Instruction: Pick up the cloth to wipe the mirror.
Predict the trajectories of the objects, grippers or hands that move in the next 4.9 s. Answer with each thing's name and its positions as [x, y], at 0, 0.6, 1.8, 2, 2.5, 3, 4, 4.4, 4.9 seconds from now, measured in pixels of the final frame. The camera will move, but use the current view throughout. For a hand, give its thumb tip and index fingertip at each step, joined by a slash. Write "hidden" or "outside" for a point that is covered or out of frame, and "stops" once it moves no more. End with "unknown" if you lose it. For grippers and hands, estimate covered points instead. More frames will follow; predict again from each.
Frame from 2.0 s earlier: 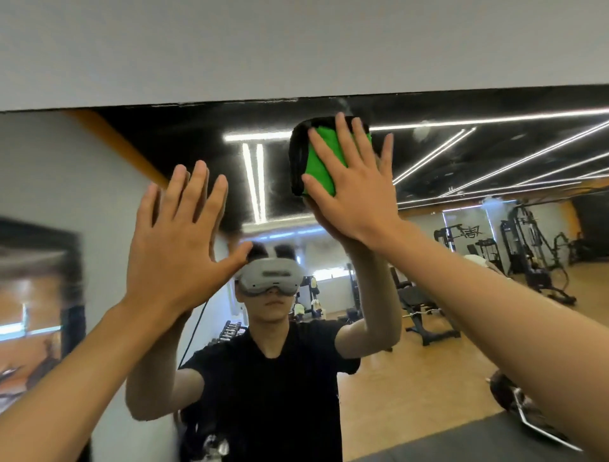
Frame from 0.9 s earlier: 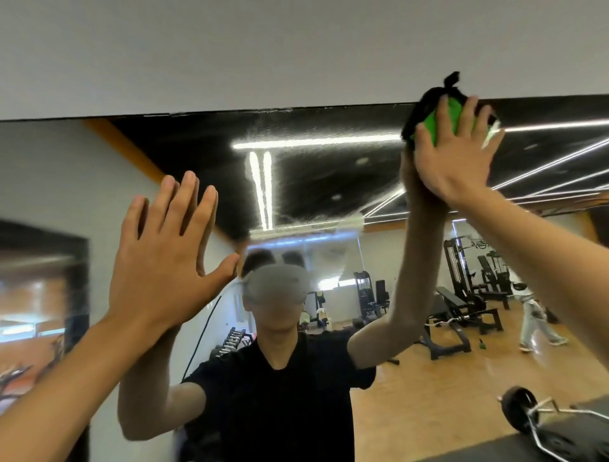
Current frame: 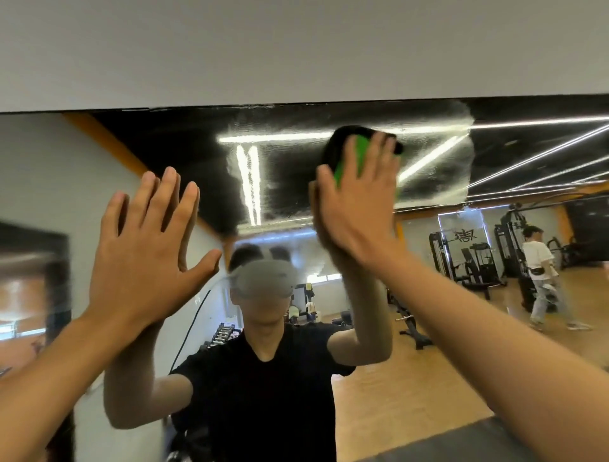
green cloth with black edging: [360, 162] [438, 155] [358, 122] [461, 132] [354, 168] [342, 118] [254, 160] [430, 142] [318, 198]
right hand: [327, 165]/[359, 133] [408, 158]/[434, 132] [342, 143]/[346, 104] [439, 133]/[464, 111] [338, 195]/[335, 153] [312, 125]/[330, 85] [218, 192]/[215, 147] [408, 153]/[421, 121] [306, 236]/[296, 191]

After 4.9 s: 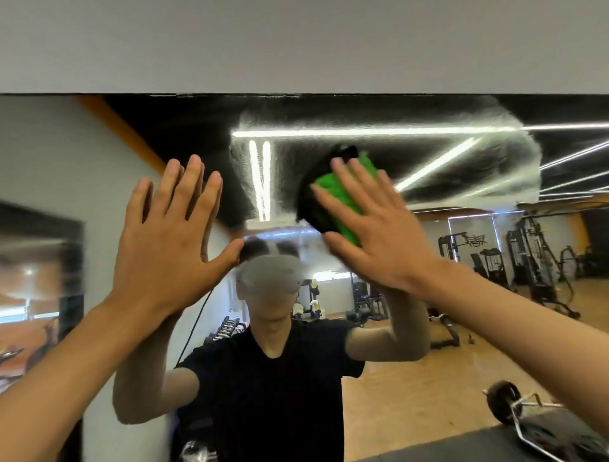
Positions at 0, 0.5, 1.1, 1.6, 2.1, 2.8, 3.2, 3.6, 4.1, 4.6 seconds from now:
green cloth with black edging: [343, 192] [361, 113] [484, 112] [378, 160] [366, 164] [486, 139] [489, 141] [490, 147] [521, 112] [600, 112]
left hand: [241, 233]/[210, 170] [238, 236]/[211, 171] [244, 233]/[211, 172] [239, 233]/[211, 171] [238, 234]/[211, 169] [267, 238]/[234, 176] [440, 196]/[415, 134] [453, 209]/[426, 149] [451, 209]/[426, 151] [461, 207]/[427, 149]
right hand: [329, 231]/[320, 184] [328, 120]/[351, 84] [453, 112]/[480, 89] [364, 184]/[361, 143] [339, 189]/[348, 146] [461, 155]/[475, 120] [463, 159]/[477, 120] [467, 164]/[472, 123] [492, 114]/[508, 84] [578, 114]/[592, 92]

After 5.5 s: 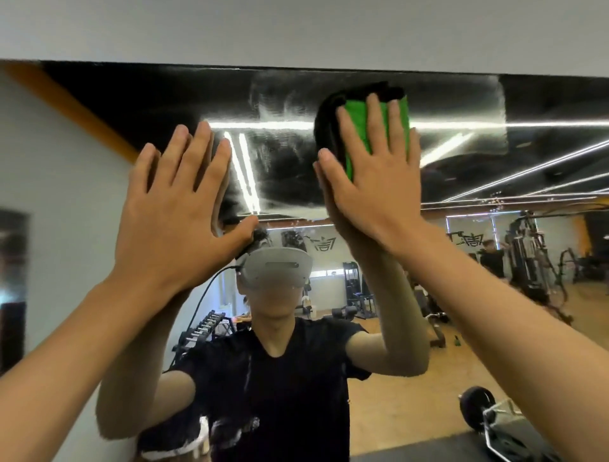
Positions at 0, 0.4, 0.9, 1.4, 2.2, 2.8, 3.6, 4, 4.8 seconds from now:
green cloth with black edging: [364, 131] [467, 141] [391, 155] [264, 111] [292, 106] [341, 100] [334, 148] [507, 148] [431, 87]
right hand: [327, 151]/[344, 108] [441, 144]/[457, 113] [372, 172]/[379, 128] [222, 141]/[238, 92] [258, 135]/[269, 85] [303, 114]/[322, 74] [293, 175]/[311, 131] [479, 155]/[498, 123] [406, 102]/[420, 68]

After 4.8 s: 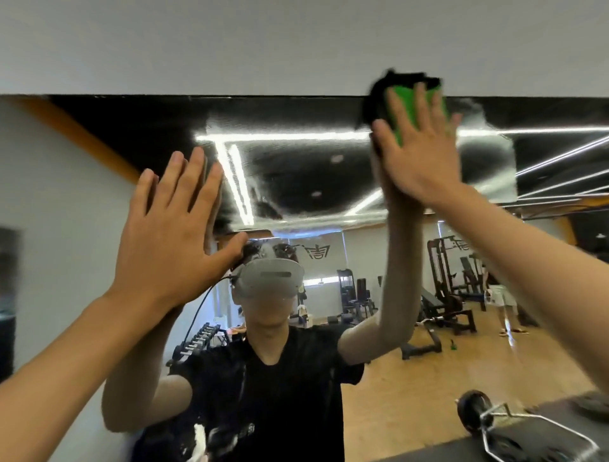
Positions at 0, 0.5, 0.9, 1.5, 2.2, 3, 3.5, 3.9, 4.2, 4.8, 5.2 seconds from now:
green cloth with black edging: [405, 111] [298, 181] [479, 179] [351, 199] [312, 159] [501, 140] [496, 143] [496, 139] [531, 121] [532, 105] [493, 116]
left hand: [243, 228]/[212, 161] [244, 229]/[211, 161] [244, 228]/[210, 161] [241, 228]/[210, 161] [241, 228]/[211, 160] [345, 210]/[312, 151] [466, 205]/[434, 151] stops
right hand: [384, 125]/[396, 93] [266, 215]/[277, 170] [457, 193]/[472, 162] [336, 233]/[334, 190] [293, 194]/[295, 149] [477, 149]/[493, 121] [467, 158]/[486, 123] [464, 154]/[481, 119] [507, 137]/[514, 105] [515, 118]/[519, 89] [468, 137]/[473, 104]

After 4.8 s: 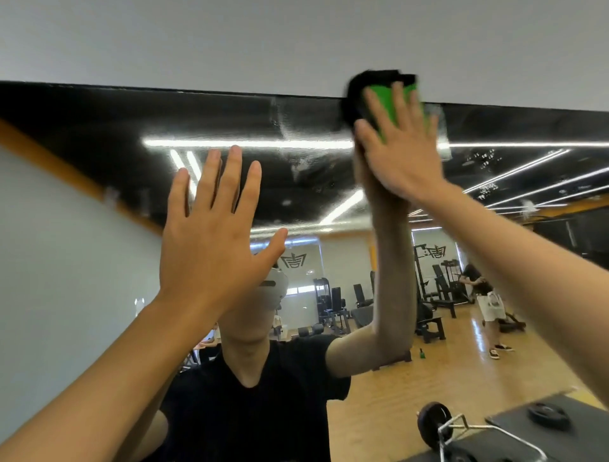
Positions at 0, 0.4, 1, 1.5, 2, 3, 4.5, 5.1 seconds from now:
green cloth with black edging: [383, 109] [329, 119] [466, 131] [370, 145] [338, 170] [447, 135] [501, 122] [403, 153]
right hand: [364, 123]/[372, 91] [298, 143]/[311, 104] [433, 132]/[456, 111] [352, 166]/[359, 129] [313, 201]/[320, 161] [416, 138]/[435, 114] [477, 128]/[492, 105] [383, 177]/[387, 139]

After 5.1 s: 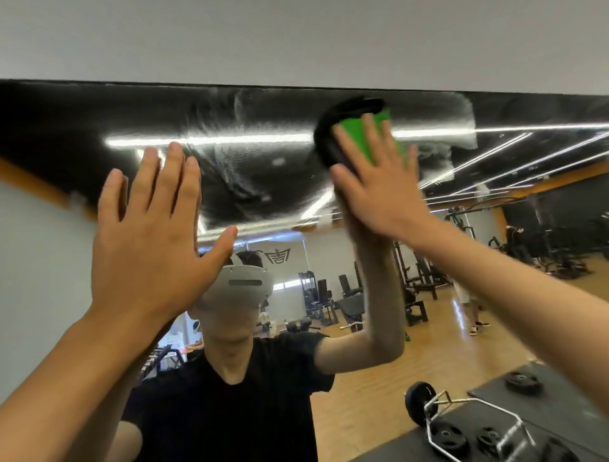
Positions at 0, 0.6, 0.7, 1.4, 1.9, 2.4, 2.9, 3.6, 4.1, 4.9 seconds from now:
green cloth with black edging: [357, 141] [302, 168] [363, 157] [337, 177] [322, 149] [412, 104] [338, 99] [395, 116] [427, 132] [412, 138]
right hand: [338, 167]/[341, 128] [283, 201]/[284, 156] [347, 184]/[352, 144] [319, 212]/[321, 168] [286, 179]/[302, 135] [383, 111]/[403, 89] [319, 124]/[324, 87] [374, 138]/[385, 105] [410, 135]/[419, 115] [380, 140]/[402, 108]

